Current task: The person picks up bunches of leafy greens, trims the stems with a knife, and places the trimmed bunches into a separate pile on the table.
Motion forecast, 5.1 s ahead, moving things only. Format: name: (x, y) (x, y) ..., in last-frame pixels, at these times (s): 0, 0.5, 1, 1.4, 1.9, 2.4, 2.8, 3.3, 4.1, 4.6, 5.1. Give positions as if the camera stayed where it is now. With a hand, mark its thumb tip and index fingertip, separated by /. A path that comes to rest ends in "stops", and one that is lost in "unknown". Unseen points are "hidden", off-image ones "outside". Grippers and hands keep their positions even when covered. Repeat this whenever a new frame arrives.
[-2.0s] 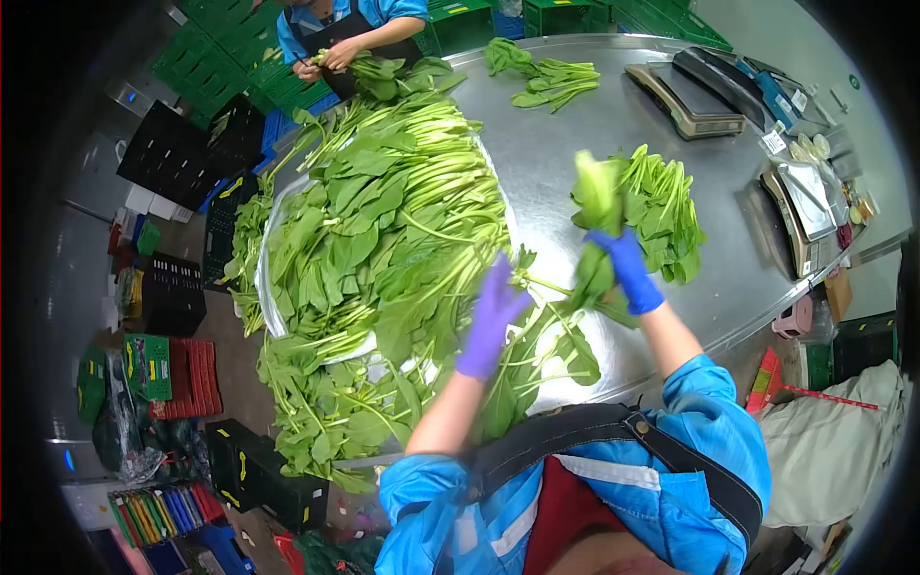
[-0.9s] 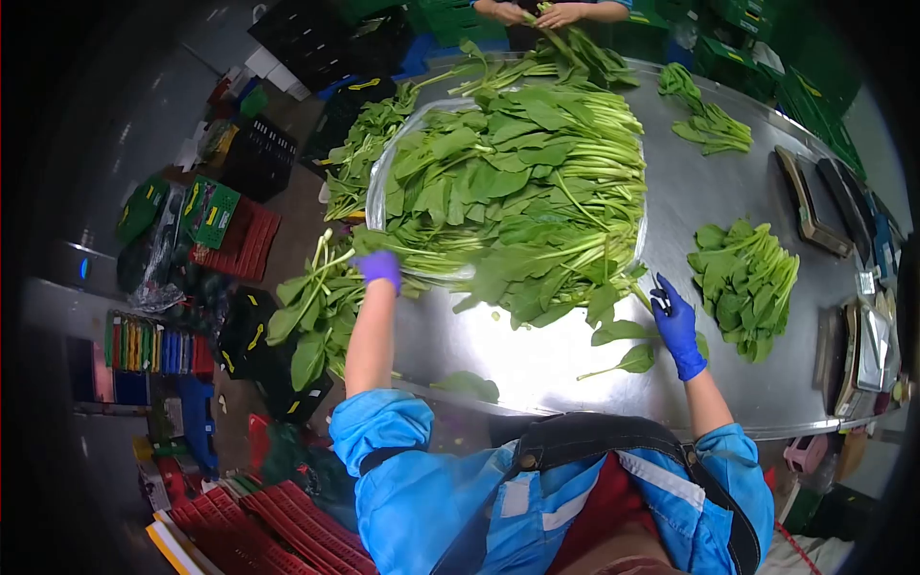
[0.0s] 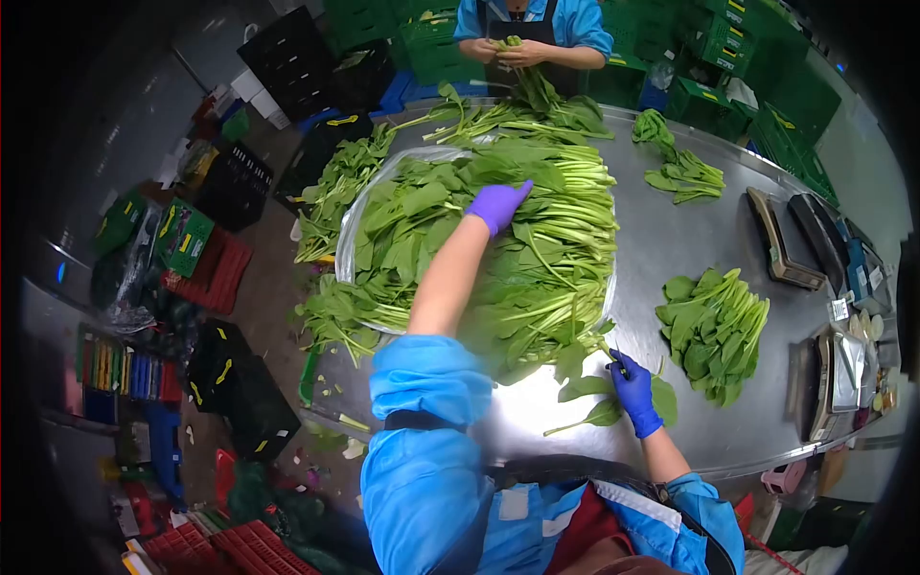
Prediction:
curved knife with wooden handle: (617, 361) (610, 383) (606, 385) (626, 387) (608, 387) (572, 387) (593, 400) (590, 380) (593, 390) (596, 388) (596, 383)
large bundle of leafy greens: (529, 223) (515, 374) (505, 373) (507, 360) stops
bunch of leafy greens: hidden hidden hidden hidden (524, 410) (516, 430) (515, 440) (502, 433) (497, 436) (468, 410) (499, 452)
left hand: (504, 211)/(531, 183) (478, 413)/(482, 373) (556, 390)/(558, 366) (551, 385)/(548, 372) (561, 393)/(563, 362) (557, 408)/(557, 386) (552, 426)/(550, 410) (539, 403)/(539, 390) (529, 412)/(537, 398) (489, 355)/(487, 349) (546, 423)/(542, 400)
right hand: (615, 367)/(614, 353) (606, 386)/(605, 372) (598, 387)/(594, 375) (606, 386)/(602, 372) (588, 390)/(582, 378) (567, 392)/(560, 370) (567, 410)/(556, 396) (576, 385)/(579, 365) (581, 394)/(579, 378) (584, 392)/(581, 376) (565, 387)/(564, 399)

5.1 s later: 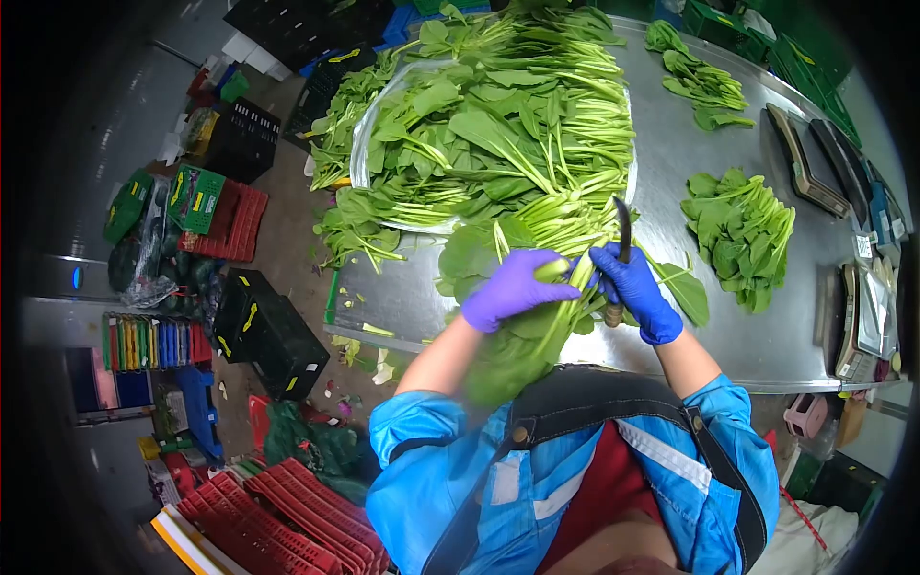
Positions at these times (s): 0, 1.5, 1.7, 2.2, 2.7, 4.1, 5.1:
curved knife with wooden handle: (624, 250) (618, 267) (644, 293) (632, 260) (597, 283) (597, 281) (619, 298)
bunch of leafy greens: (525, 328) (526, 307) (498, 300) (537, 322) (531, 324) (421, 290) (536, 331)
left hand: (574, 292)/(568, 270) (572, 282)/(567, 260) (532, 257)/(534, 248) (583, 287)/(577, 263) (579, 294)/(577, 279) (476, 274)/(471, 248) (573, 334)/(574, 305)
right hand: (591, 253)/(592, 270) (592, 281)/(597, 279) (634, 308)/(637, 306) (610, 267)/(612, 253) (594, 287)/(591, 280) (603, 291)/(596, 272) (616, 307)/(609, 298)

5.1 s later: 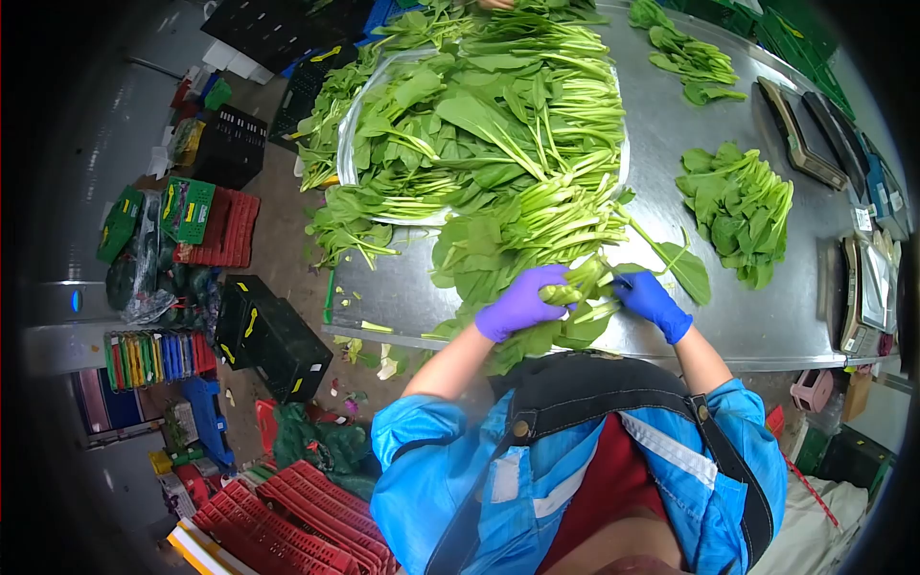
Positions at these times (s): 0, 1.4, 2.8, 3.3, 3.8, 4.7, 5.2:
curved knife with wooden handle: (618, 280) (595, 273) (633, 253) (621, 267) (630, 258) (632, 229) (660, 205)
bunch of leafy greens: (535, 319) (431, 310) (544, 311) (529, 314) (529, 302) (527, 256) (629, 252)
left hand: (573, 320)/(572, 291) (405, 272)/(402, 228) (577, 311)/(578, 262) (556, 304)/(560, 265) (558, 291)/(564, 255) (486, 203)/(495, 184) (550, 172)/(558, 157)
right hand: (616, 289)/(608, 281) (601, 283)/(589, 260) (604, 267)/(598, 245) (606, 274)/(599, 254) (606, 263)/(607, 258) (586, 229)/(583, 200) (626, 233)/(618, 202)

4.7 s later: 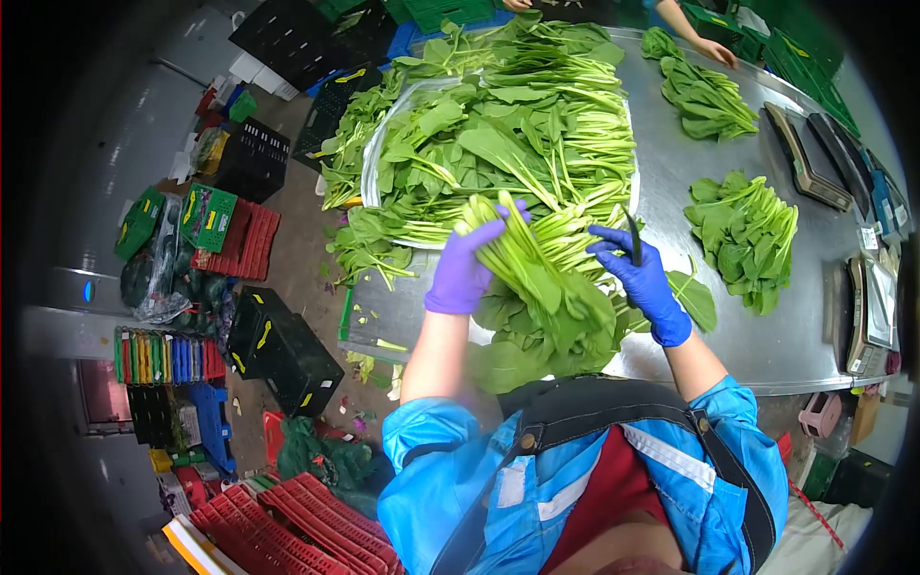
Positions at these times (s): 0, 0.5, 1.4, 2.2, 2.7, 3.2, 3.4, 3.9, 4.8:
curved knife with wooden handle: (637, 256) (664, 233) (706, 269) (689, 286) (648, 280) (666, 281) (665, 271) (659, 285) (640, 304)
large bundle of leafy greens: (553, 244) (553, 244) (553, 244) (553, 244) (534, 261) (551, 289) (524, 265) (490, 275) (498, 270)
bunch of leafy greens: (539, 280) (637, 278) (746, 238) stops
handful of loose leaves and stalks: (525, 356) (525, 356) (583, 332) (442, 353) (364, 279) stops
left hand: (503, 229)/(511, 212) (562, 202)/(570, 188) (665, 328)/(668, 294) (515, 346)/(519, 339) (511, 279)/(486, 220) (559, 337)/(553, 282) (519, 290)/(524, 242) (525, 340)/(528, 315) (570, 320)/(577, 300)
right hand: (593, 255)/(592, 228) (632, 260)/(625, 230) (706, 273)/(711, 258) (674, 279)/(663, 280) (633, 281)/(627, 282) (649, 277)/(640, 279) (647, 270)/(639, 269) (642, 286)/(636, 288) (624, 300)/(605, 306)

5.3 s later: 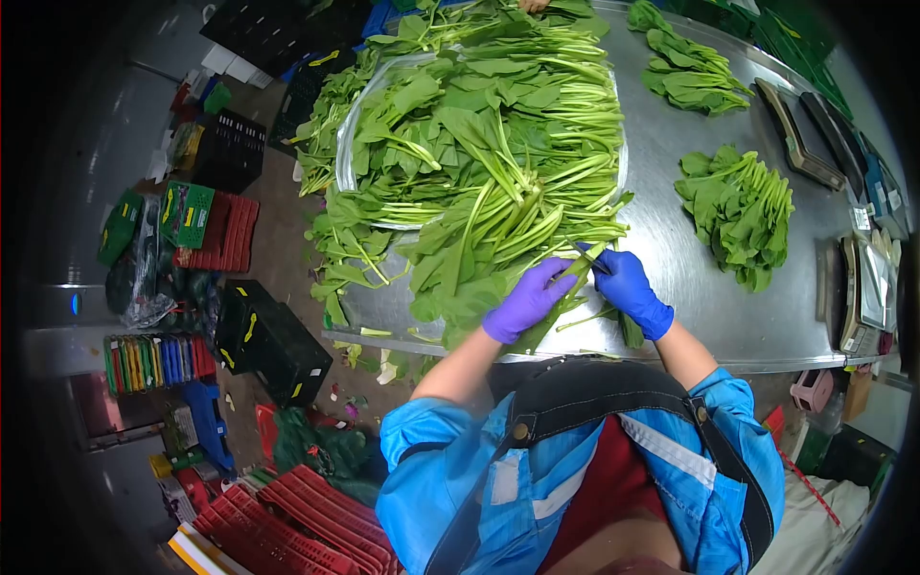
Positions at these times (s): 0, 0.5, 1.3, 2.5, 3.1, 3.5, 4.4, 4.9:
curved knife with wooden handle: (598, 264) (624, 256) (660, 251) (623, 298) (599, 285) (626, 281) (627, 283) (592, 278)
bunch of leafy greens: (546, 305) (511, 301) (518, 325) (513, 316) (529, 324) (519, 313) (524, 318) (535, 315)
left hand: (572, 279)/(576, 266) (542, 273)/(542, 256) (564, 317)/(566, 303) (562, 292)/(559, 274) (572, 309)/(571, 287) (562, 297)/(557, 281) (555, 297)/(557, 287) (559, 306)/(560, 285)
right hand: (595, 266)/(588, 257) (589, 266)/(584, 270) (650, 256)/(657, 236) (614, 315)/(619, 322) (600, 290)/(595, 278) (601, 292)/(599, 292) (610, 282)/(604, 285) (591, 282)/(589, 276)

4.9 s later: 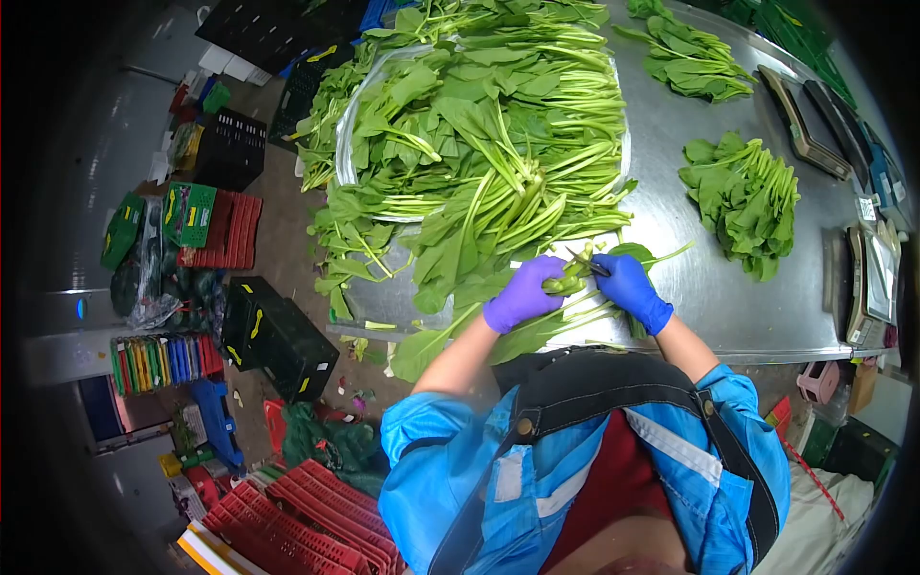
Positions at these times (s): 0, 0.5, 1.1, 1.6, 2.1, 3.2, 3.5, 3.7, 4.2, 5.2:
curved knife with wooden handle: (597, 267) (619, 254) (609, 269) (617, 265) (626, 252) (623, 254) (619, 257) (610, 275) (613, 279) (512, 194)
bunch of leafy greens: (539, 306) (536, 326) (544, 305) (556, 301) (565, 293) (550, 293) (556, 291) (557, 301) (543, 295) (402, 296)
left hand: (563, 297)/(564, 276) (568, 320)/(572, 302) (577, 288)/(580, 270) (576, 302)/(581, 283) (587, 281)/(581, 257) (568, 289)/(571, 263) (569, 288)/(573, 270) (567, 297)/(578, 280) (558, 308)/(569, 274) (431, 295)/(425, 248)
right hand: (595, 272)/(594, 265) (605, 264)/(599, 252) (610, 276)/(605, 257) (593, 278)/(585, 271) (604, 259)/(594, 256) (600, 268)/(592, 256) (589, 268)/(587, 259) (594, 279)/(601, 274) (605, 292)/(617, 288) (511, 205)/(524, 195)

